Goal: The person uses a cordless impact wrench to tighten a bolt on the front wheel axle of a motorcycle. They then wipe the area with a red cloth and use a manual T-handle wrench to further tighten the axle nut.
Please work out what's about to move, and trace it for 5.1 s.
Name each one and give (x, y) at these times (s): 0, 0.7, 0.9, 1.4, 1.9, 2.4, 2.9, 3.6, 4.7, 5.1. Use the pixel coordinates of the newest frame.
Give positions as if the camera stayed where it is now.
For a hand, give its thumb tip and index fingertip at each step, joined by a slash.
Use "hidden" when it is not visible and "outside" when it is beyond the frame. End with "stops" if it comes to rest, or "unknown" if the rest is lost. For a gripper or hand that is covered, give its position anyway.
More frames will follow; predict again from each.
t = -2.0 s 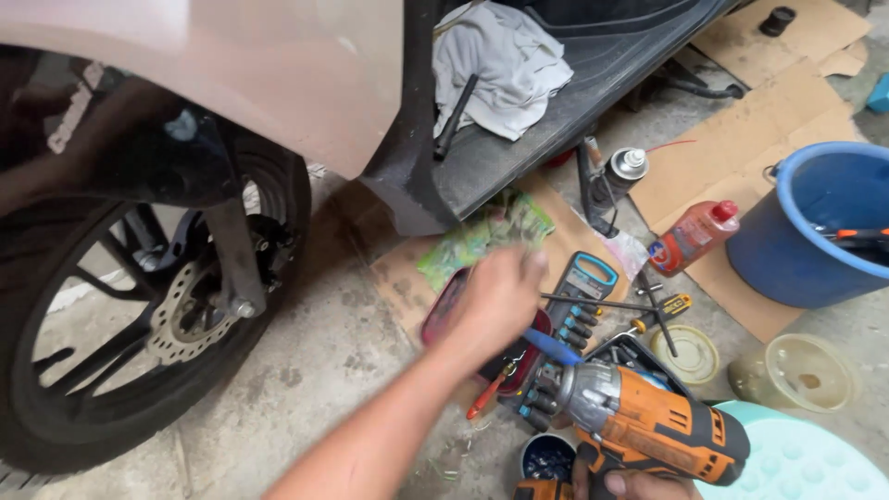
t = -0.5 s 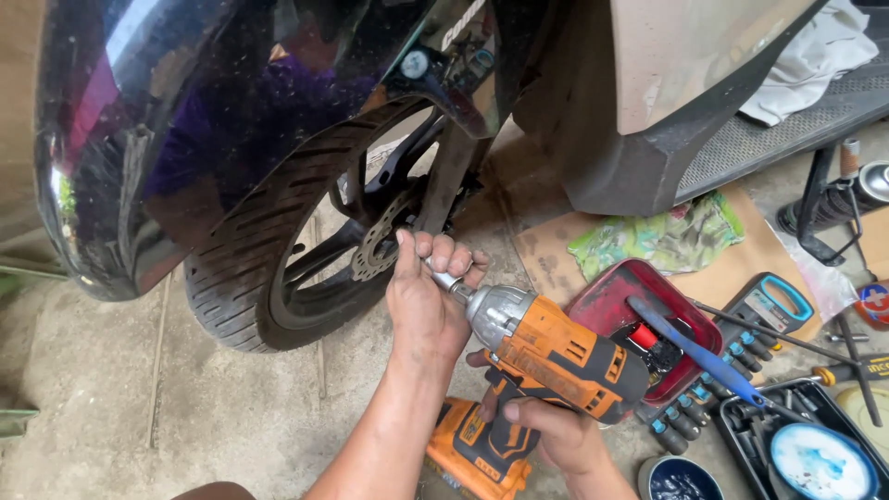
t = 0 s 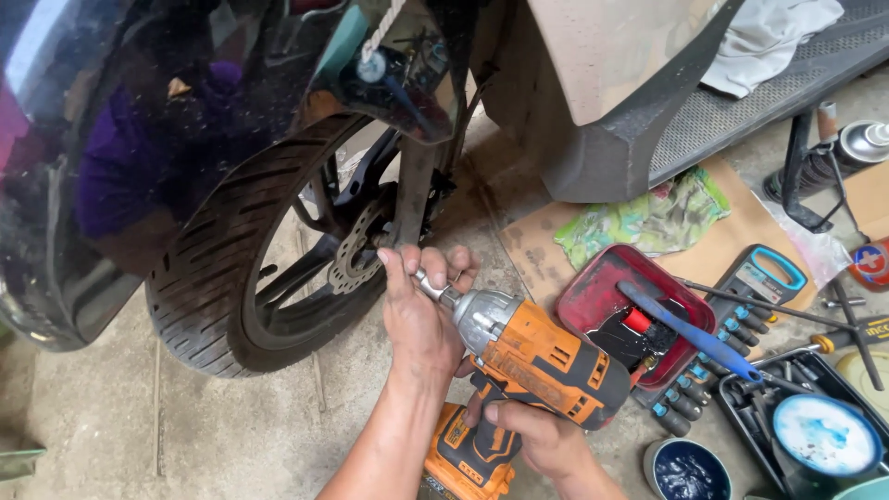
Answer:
orange cordless impact wrench: (528, 372) (505, 294) (500, 286) (505, 280) (501, 281) (502, 281) (504, 277) (508, 278) (490, 328) (478, 323)
chrome socket bit: (436, 290) (459, 223) (456, 213) (454, 214) (454, 215) (452, 215) (452, 215) (453, 217) (441, 266) (440, 259)
left hand: (376, 249)/(419, 274) (312, 315)/(281, 345) (238, 329)/(152, 364) (242, 329)/(171, 283) (240, 326)/(173, 277) (241, 324)/(174, 270) (240, 325)/(174, 274) (244, 322)/(174, 264) (241, 323)/(167, 254) (241, 323)/(173, 251)
right hand: (491, 406)/(467, 372) (500, 307)/(482, 274) (493, 302)/(474, 264) (492, 285)/(472, 259) (486, 299)/(467, 257) (487, 299)/(470, 258) (487, 299)/(470, 258) (488, 299)/(475, 260) (476, 339)/(461, 307) (467, 334)/(454, 298)

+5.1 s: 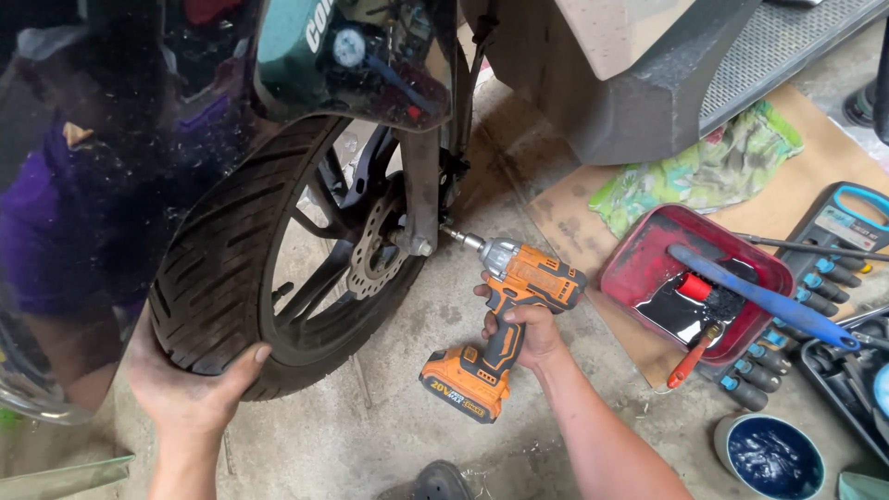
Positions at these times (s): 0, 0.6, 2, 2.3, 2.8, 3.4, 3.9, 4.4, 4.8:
orange cordless impact wrench: (517, 303) (516, 302) (517, 297) (515, 298) (519, 296) (519, 300) (518, 298) (553, 303) (541, 261)
chrome socket bit: (468, 240) (467, 240) (466, 241) (467, 240) (466, 242) (468, 242) (468, 240) (504, 240) (487, 194)
left hand: (265, 341)/(187, 274) (262, 345)/(166, 284) (260, 345)/(169, 284) (260, 343)/(170, 286) (262, 346)/(167, 283) (262, 345)/(166, 284) (265, 342)/(186, 283) (266, 340)/(193, 278) (267, 341)/(189, 274)
right hand: (506, 317)/(488, 279) (502, 311)/(486, 278) (503, 316)/(492, 289) (502, 315)/(484, 278) (503, 315)/(488, 279) (504, 316)/(487, 281) (504, 315)/(491, 280) (544, 321)/(526, 284) (530, 284)/(510, 240)

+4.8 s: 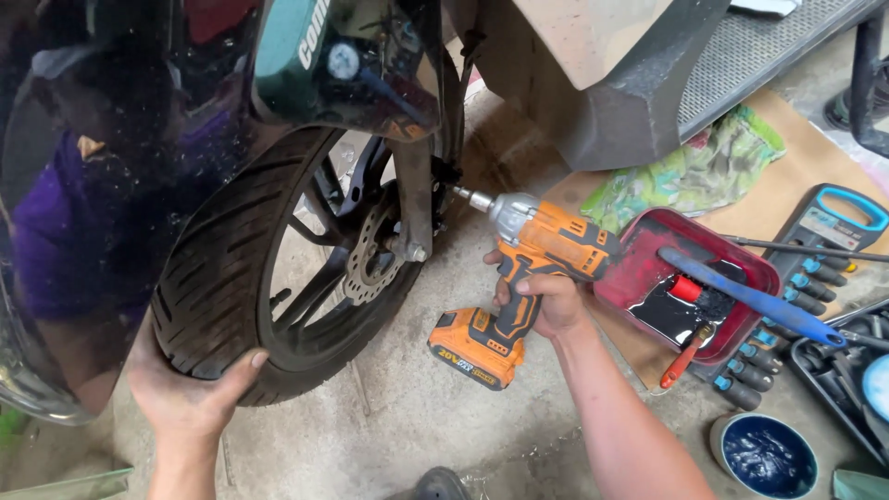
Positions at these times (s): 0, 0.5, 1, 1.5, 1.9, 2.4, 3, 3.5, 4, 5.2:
orange cordless impact wrench: (531, 264) (530, 270) (534, 256) (519, 275) (524, 263) (529, 261) (532, 260) (535, 251) (570, 264) (601, 316)
chrome socket bit: (476, 200) (478, 203) (468, 200) (465, 210) (465, 204) (465, 204) (466, 203) (469, 197) (508, 198) (511, 276)
left hand: (261, 344)/(186, 281) (261, 345)/(186, 283) (263, 346)/(187, 284) (271, 360)/(187, 316) (265, 355)/(181, 304) (267, 354)/(191, 303) (266, 354)/(189, 302) (276, 387)/(179, 372) (460, 199)/(482, 198) (482, 272)/(508, 254)
right hand: (520, 287)/(500, 245) (516, 291)/(495, 244) (518, 282)/(499, 243) (500, 294)/(482, 250) (512, 289)/(490, 247) (513, 285)/(493, 243) (514, 285)/(497, 251) (521, 275)/(506, 240) (544, 295)/(531, 269) (591, 362)/(543, 284)

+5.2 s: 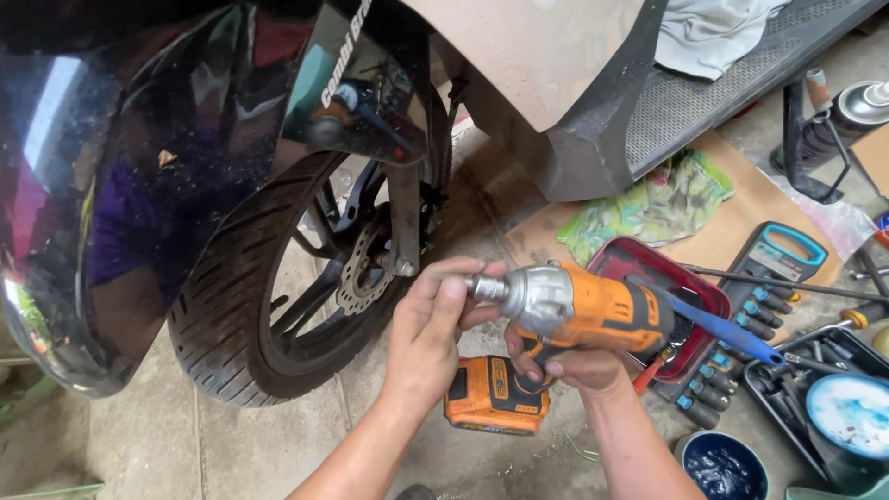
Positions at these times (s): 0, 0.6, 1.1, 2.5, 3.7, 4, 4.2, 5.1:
orange cordless impact wrench: (563, 326) (579, 331) (513, 285) (500, 281) (510, 276) (511, 271) (516, 268) (495, 310)
chrome socket bit: (485, 287) (483, 298) (465, 223) (448, 227) (455, 223) (452, 223) (457, 217) (453, 262)
left hand: (458, 281)/(483, 268) (449, 292)/(477, 269) (453, 220)/(466, 210) (437, 219)/(440, 220) (268, 328)/(193, 312) (363, 347)/(348, 345) (427, 224)/(444, 226) (433, 255)/(431, 251)
right hand: (553, 366)/(514, 298) (552, 374)/(526, 294) (505, 304)/(479, 281) (481, 296)/(469, 282) (497, 297)/(480, 264) (492, 289)/(484, 262) (490, 285)/(480, 279) (482, 325)/(464, 311)

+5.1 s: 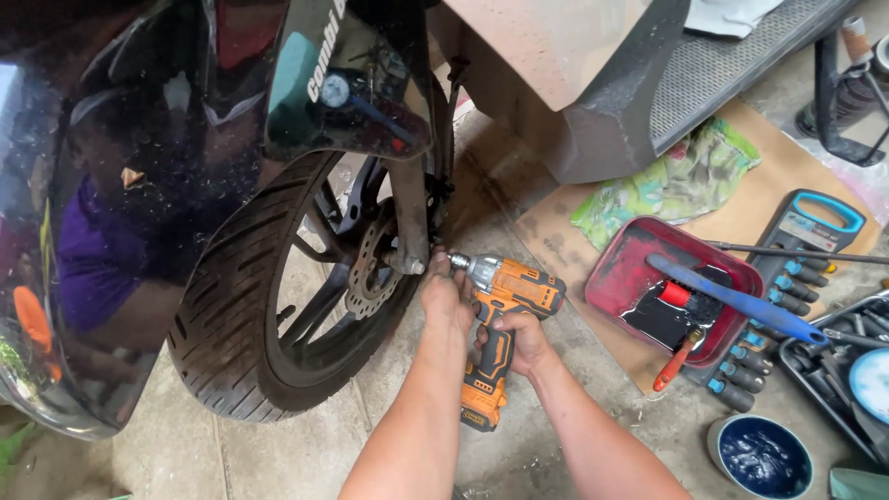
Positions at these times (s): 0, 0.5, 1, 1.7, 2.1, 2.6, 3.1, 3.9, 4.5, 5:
orange cordless impact wrench: (506, 308) (503, 310) (508, 307) (506, 310) (511, 313) (513, 305) (511, 298) (531, 283) (527, 359) (840, 388)
chrome socket bit: (458, 261) (461, 261) (455, 263) (457, 260) (461, 261) (460, 257) (456, 253) (484, 244) (458, 307) hidden
left hand: (438, 254)/(435, 250) (446, 255)/(443, 248) (438, 264)/(441, 254) (269, 377)/(148, 375) (273, 366)/(162, 330) (272, 366)/(162, 332) (438, 298)/(444, 297) (462, 228)/(468, 224) (446, 291)/(453, 295) (713, 383)/(719, 302)
right hand: (493, 326)/(473, 311) (495, 326)/(473, 307) (495, 333)/(480, 308) (495, 332)/(476, 300) (498, 331)/(480, 300) (498, 328)/(482, 300) (482, 311)/(486, 295) (507, 301)/(503, 290) (519, 402)/(516, 389) (821, 457)/(777, 432)

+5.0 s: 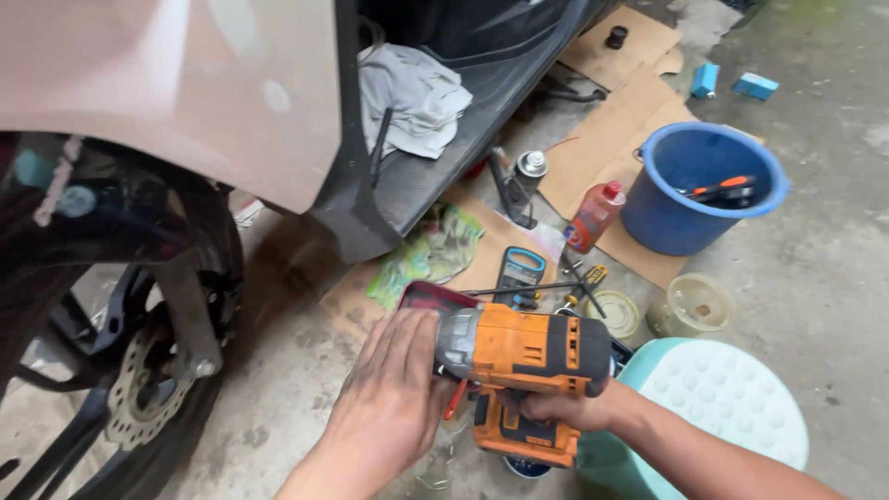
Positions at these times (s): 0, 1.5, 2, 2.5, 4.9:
orange cordless impact wrench: (525, 361) (685, 215) (657, 236) (656, 239) (615, 260)
right hand: (525, 410)/(504, 404) (649, 221)/(660, 216) (628, 236)/(651, 237) (630, 266)/(646, 269) unknown

